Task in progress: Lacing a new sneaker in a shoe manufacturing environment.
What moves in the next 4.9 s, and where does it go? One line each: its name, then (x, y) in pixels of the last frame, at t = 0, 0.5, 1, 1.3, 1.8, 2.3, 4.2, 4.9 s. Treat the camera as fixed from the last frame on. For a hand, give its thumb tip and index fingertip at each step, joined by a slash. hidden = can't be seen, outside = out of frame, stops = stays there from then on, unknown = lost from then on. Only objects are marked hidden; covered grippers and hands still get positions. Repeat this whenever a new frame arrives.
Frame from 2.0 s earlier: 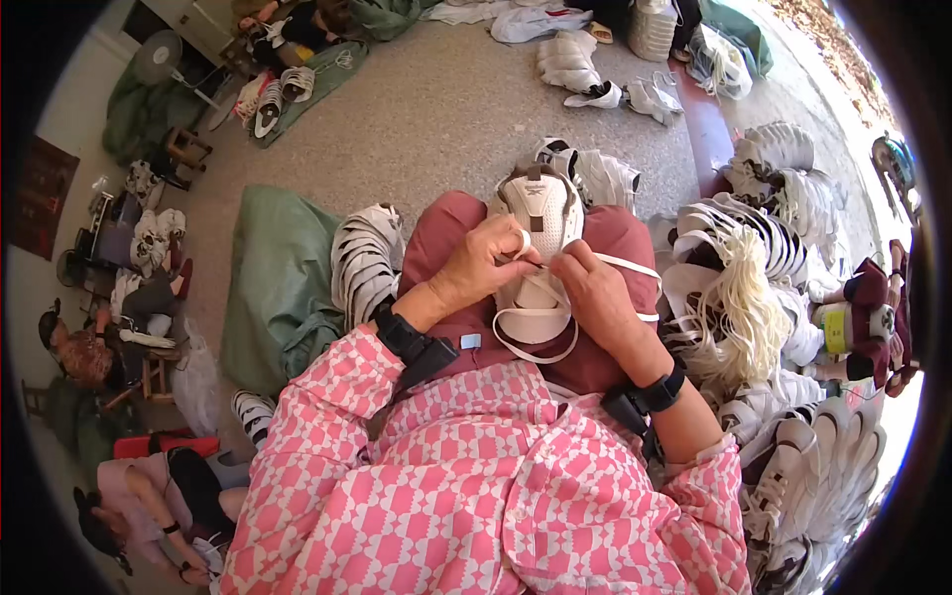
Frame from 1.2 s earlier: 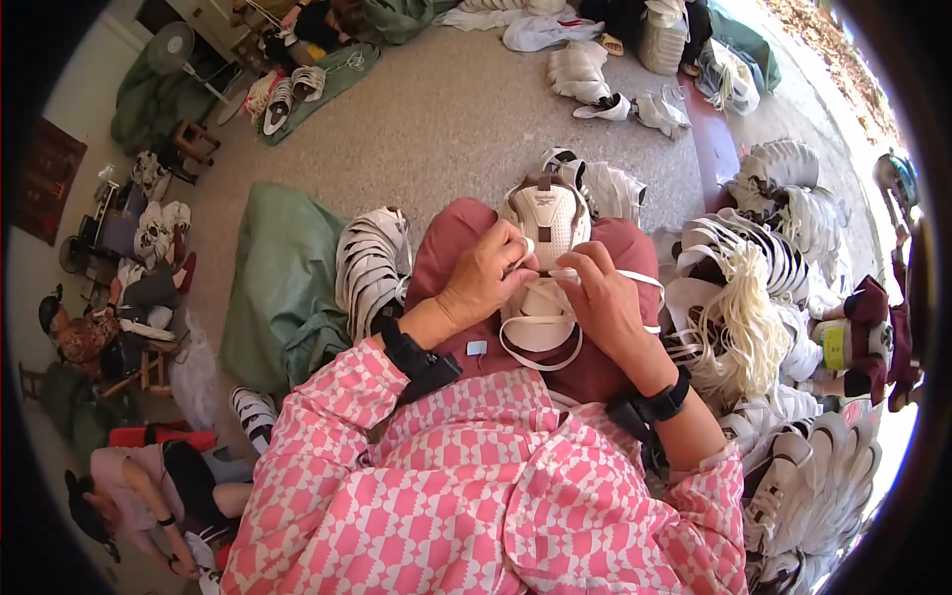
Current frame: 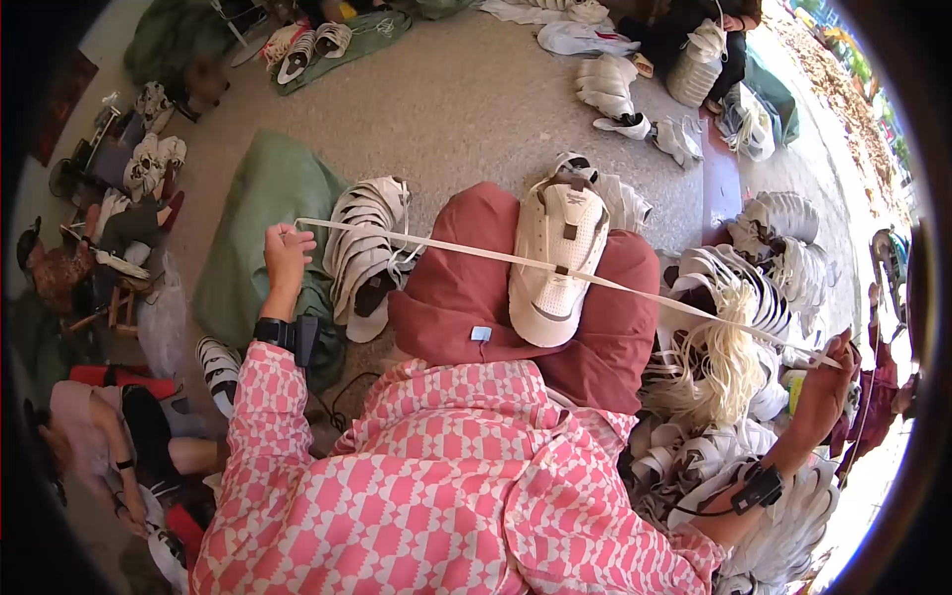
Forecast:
left hand: (290, 229)/(292, 228) (282, 174)/(293, 167) (218, 220)/(223, 211) (179, 266)/(177, 257) (328, 182)/(337, 166) (570, 260)/(571, 255) (454, 134)/(468, 131) (523, 265)/(518, 259)
right hand: (850, 368)/(848, 359) (839, 387)/(840, 369) (824, 390)/(825, 378) (813, 367)/(812, 362) (738, 282)/(730, 275) (584, 297)/(586, 298) (582, 293)/(588, 266) (605, 271)/(606, 262)

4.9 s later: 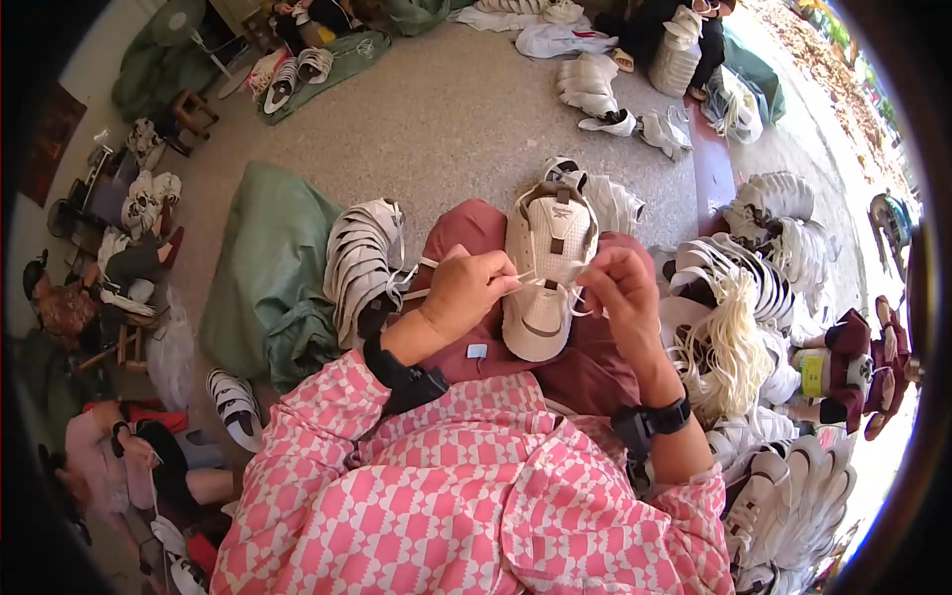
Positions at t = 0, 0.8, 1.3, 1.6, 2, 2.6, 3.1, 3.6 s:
flat white shoelace: (547, 284) (534, 286) (534, 290) (536, 288) (537, 286) (554, 289) (570, 290) (559, 292)
left hand: (514, 279)/(509, 273) (517, 284)/(508, 283) (522, 281)/(515, 282) (529, 282)/(528, 258) (522, 284)/(528, 259) (530, 287)/(528, 270) (559, 288)/(552, 275) (542, 276)/(531, 283)
right hand: (596, 277)/(597, 268) (545, 293)/(548, 282) (545, 297)/(548, 291) (551, 294)/(551, 290) (549, 268)/(547, 267) (592, 235)/(592, 237) (606, 299)/(609, 290) (717, 286)/(699, 286)

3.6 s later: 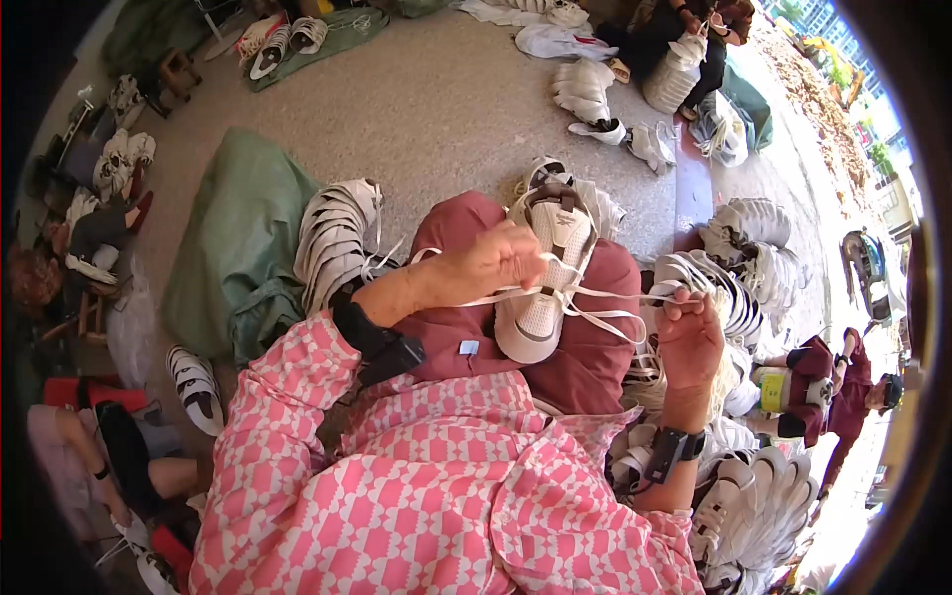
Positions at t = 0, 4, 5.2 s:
flat white shoelace: (553, 292) (603, 264) (544, 276)
left hand: (541, 275)/(527, 281) (558, 209)/(542, 228) (370, 190)/(383, 197)

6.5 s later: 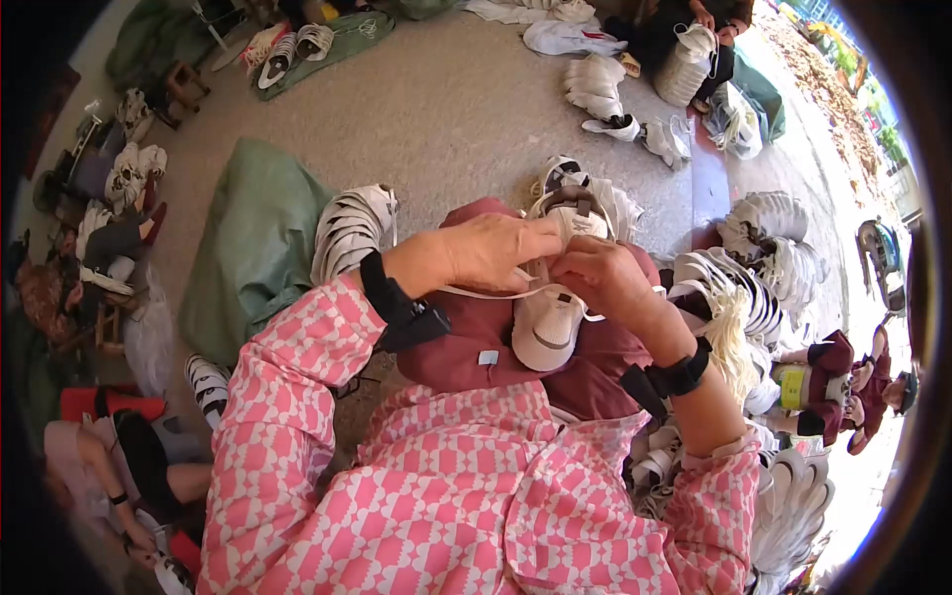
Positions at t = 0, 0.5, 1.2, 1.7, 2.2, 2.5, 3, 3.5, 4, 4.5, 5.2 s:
flat white shoelace: (550, 289) (549, 291) (566, 300) (576, 304) (573, 308) (559, 282) stops
left hand: (529, 283)/(547, 259) (531, 285)/(535, 269) (545, 290)/(541, 287) (564, 291)/(561, 284) (580, 285)/(580, 280) (338, 84)/(336, 86) (366, 154)/(360, 125) (548, 286)/(547, 264) (551, 274)/(535, 263) (557, 251)/(536, 255) (579, 262)/(562, 264)
right hand: (564, 281)/(563, 274) (550, 284)/(550, 275) (757, 210)/(756, 210) (659, 262)/(659, 226) (598, 301)/(604, 276) (595, 287)/(599, 272) (614, 279)/(610, 266) (587, 315)/(588, 309) (584, 311)/(596, 313) (600, 283)/(592, 256) (593, 274)/(603, 272)

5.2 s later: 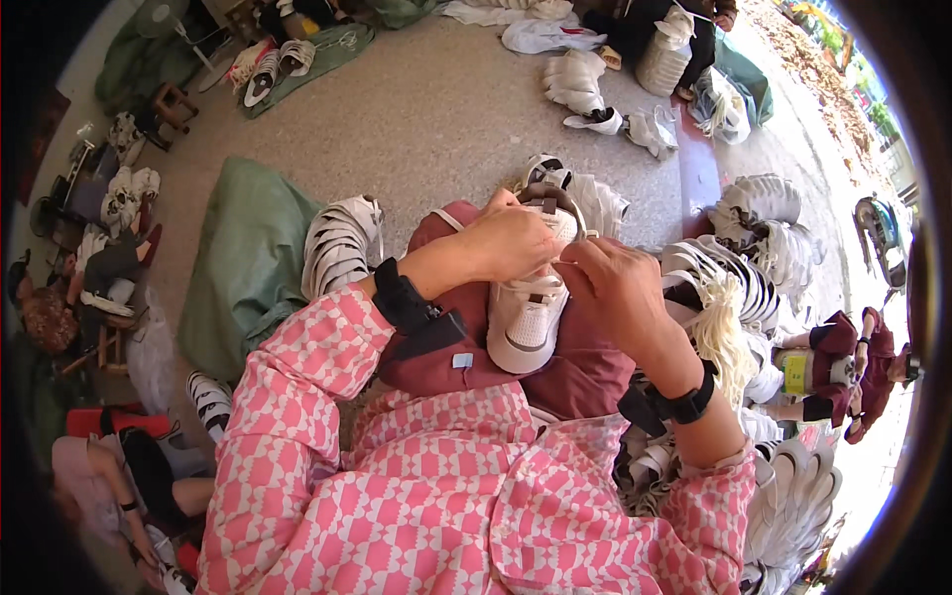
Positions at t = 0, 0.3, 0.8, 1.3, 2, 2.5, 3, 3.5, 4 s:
flat white shoelace: (538, 281) (535, 297) (540, 277) (540, 277) (552, 286) (563, 288) (559, 284) (550, 287) (535, 282)
left hand: (556, 258)/(540, 262) (548, 286)/(536, 273) (276, 148)/(281, 160) (283, 208)/(296, 198) (543, 279)/(545, 273) (539, 296)/(555, 274) (546, 281)/(558, 263) (538, 284)/(547, 273) (419, 244)/(412, 250)
right hand: (568, 269)/(578, 267) (542, 382)/(564, 375) (823, 286)/(817, 304) (768, 279)/(766, 265) (584, 290)/(581, 293) (575, 275)/(582, 280) (585, 287)/(574, 260) (582, 289)/(584, 269) (578, 276)/(577, 267)

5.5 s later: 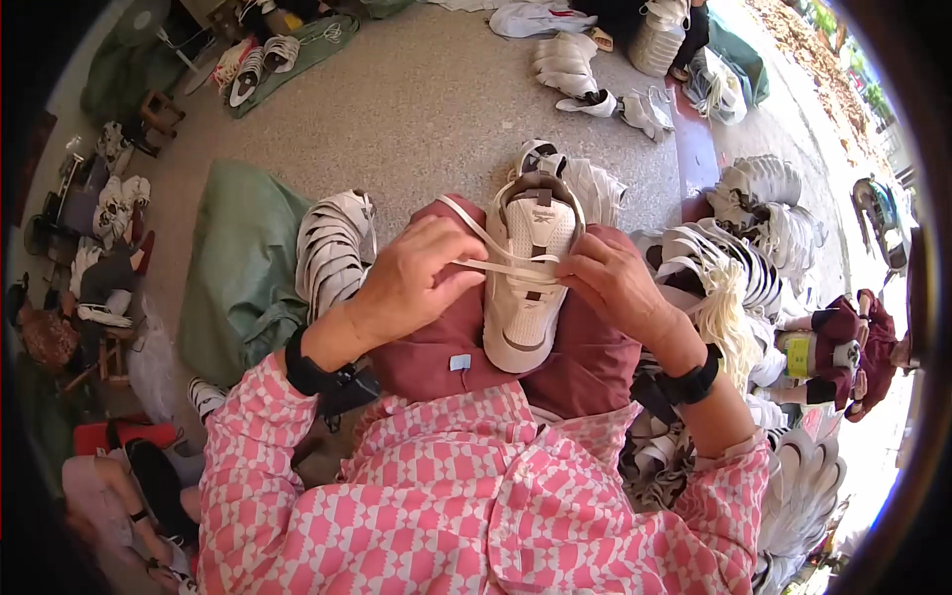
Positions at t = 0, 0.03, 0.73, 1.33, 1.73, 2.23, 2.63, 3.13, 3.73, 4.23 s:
left hand: (472, 278)/(470, 257) (485, 276)/(483, 253) (546, 242)/(517, 239) (543, 252)/(511, 245) (528, 187)/(521, 207) (450, 243)/(480, 255) (257, 236)/(266, 229) (307, 208)/(325, 213) (496, 266)/(487, 264) (508, 274)/(493, 275)
right hand: (573, 284)/(570, 274) (571, 286)/(569, 275) (586, 278)/(575, 265) (575, 285)/(581, 277) (578, 288)/(582, 274) (562, 251)/(567, 245) (761, 301)/(761, 293) (637, 291)/(633, 288) (516, 276)/(532, 272) (523, 278)/(537, 281)

